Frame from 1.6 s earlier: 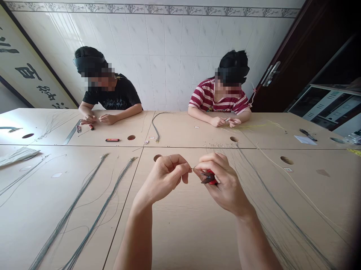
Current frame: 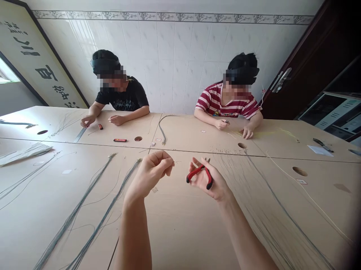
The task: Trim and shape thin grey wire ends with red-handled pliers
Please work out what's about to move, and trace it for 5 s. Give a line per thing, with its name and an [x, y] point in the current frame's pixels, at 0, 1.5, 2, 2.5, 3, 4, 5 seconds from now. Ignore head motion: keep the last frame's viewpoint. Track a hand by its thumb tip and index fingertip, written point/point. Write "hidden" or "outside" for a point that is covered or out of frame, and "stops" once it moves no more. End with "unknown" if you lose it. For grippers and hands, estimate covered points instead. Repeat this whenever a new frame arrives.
red-handled pliers: [202, 170] [222, 174] [215, 176] [217, 174] [226, 170] [211, 177] [212, 177]
thin grey wire: [174, 164] [191, 173] [196, 174] [197, 167] [201, 174] [192, 165] [195, 166]
left hand: [171, 160]/[169, 169] [186, 171]/[187, 179] [192, 172]/[192, 179] [194, 166]/[193, 172] [195, 173]/[197, 178] [189, 164]/[188, 172] [193, 167]/[191, 175]
right hand: [200, 156]/[193, 161] [203, 174]/[200, 172] [197, 174]/[198, 184] [200, 171]/[201, 181] [211, 166]/[210, 172] [207, 176]/[210, 182] [208, 176]/[215, 185]

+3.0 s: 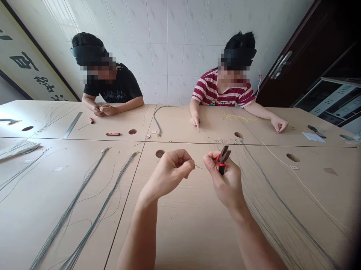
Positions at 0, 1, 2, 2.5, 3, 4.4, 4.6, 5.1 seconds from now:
red-handled pliers: [221, 161] [206, 168] [208, 168] [208, 168] [208, 168] [200, 157] [203, 155] [205, 155]
thin grey wire: [195, 166] [187, 157] [190, 158] [190, 158] [191, 158] [184, 156] [184, 154] [188, 154]
left hand: [190, 165]/[191, 171] [184, 156]/[182, 165] [187, 159]/[185, 167] [187, 160]/[185, 168] [186, 160]/[185, 167] [181, 154]/[179, 161] [180, 151]/[183, 156] [188, 157]/[189, 157]
right hand: [206, 158]/[206, 164] [202, 167]/[205, 173] [204, 167]/[210, 176] [204, 168]/[210, 175] [204, 168]/[210, 176] [186, 156]/[188, 163] [189, 154]/[192, 162] [191, 153]/[192, 160]

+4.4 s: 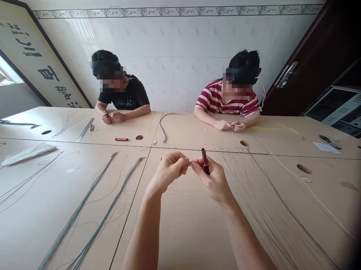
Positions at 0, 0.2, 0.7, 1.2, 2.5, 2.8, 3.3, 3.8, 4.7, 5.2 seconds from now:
red-handled pliers: [206, 164] [208, 163] [210, 162] [210, 162] [212, 160] [212, 162] [213, 161] [215, 161] [216, 160] [213, 161]
thin grey wire: [190, 163] [190, 160] [193, 160] [194, 161] stops
left hand: [187, 160]/[185, 167] [186, 157]/[189, 162] [194, 164]/[195, 164] [195, 163]/[196, 164] [202, 162]/[201, 163] [201, 161]/[200, 164] [200, 160]/[200, 161] [200, 159]/[199, 162] stops
right hand: [192, 162]/[194, 169] [194, 161]/[197, 168] [197, 160]/[198, 167] [196, 161]/[198, 169] [199, 160]/[200, 169] [198, 162]/[198, 170] [200, 159]/[199, 167] [201, 159]/[199, 167] [204, 159]/[201, 162] [200, 160]/[200, 165]

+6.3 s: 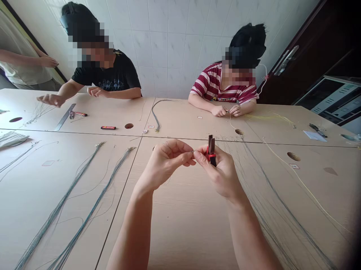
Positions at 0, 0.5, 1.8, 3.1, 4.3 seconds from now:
red-handled pliers: [212, 153] [212, 153] [208, 149] [215, 152] [209, 164]
thin grey wire: [192, 153] [193, 152] [190, 151] [192, 153] [185, 157]
right hand: [195, 152]/[196, 159] [196, 152]/[196, 160] [195, 148]/[196, 156] [199, 150]/[199, 158] [206, 165]/[206, 169]

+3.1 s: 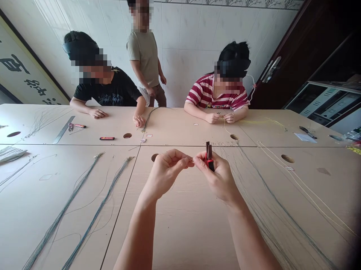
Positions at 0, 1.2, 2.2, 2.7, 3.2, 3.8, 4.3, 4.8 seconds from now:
red-handled pliers: [210, 159] [206, 171] [206, 172] [207, 172] [210, 170] [211, 171] stops
thin grey wire: [189, 160] [183, 165] [183, 166] [183, 166] [173, 167] [167, 159] [170, 167] [175, 167]
left hand: [190, 158]/[191, 162] [184, 163]/[188, 167] [187, 165]/[189, 169] [188, 165]/[190, 170] [182, 155]/[185, 150] [162, 142]/[162, 133] [176, 149]/[181, 144] [184, 167]/[185, 177]
right hand: [195, 157]/[195, 166] [203, 172]/[203, 176] [203, 172]/[203, 177] [204, 173]/[203, 177] [208, 171]/[206, 175] [211, 171]/[209, 175] [211, 170]/[210, 174] [215, 171]/[209, 172]

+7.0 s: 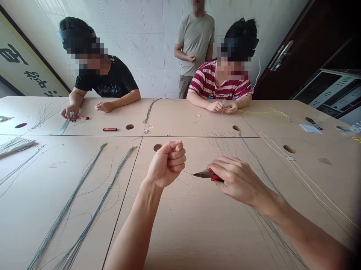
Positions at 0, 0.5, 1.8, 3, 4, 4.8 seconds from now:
red-handled pliers: [212, 175] [213, 174] [216, 164] [216, 157] [214, 158] [217, 159]
thin grey wire: [177, 174] [177, 174] [178, 180] [178, 169] [175, 167] [185, 165]
left hand: [181, 143]/[173, 151] [181, 142]/[176, 149] [197, 164]/[196, 174] [192, 163]/[193, 163] [165, 151]/[171, 154] [196, 164]/[196, 155]
right hand: [217, 171]/[213, 178] [218, 171]/[213, 176] [221, 160]/[219, 167] [200, 160]/[207, 170] stops

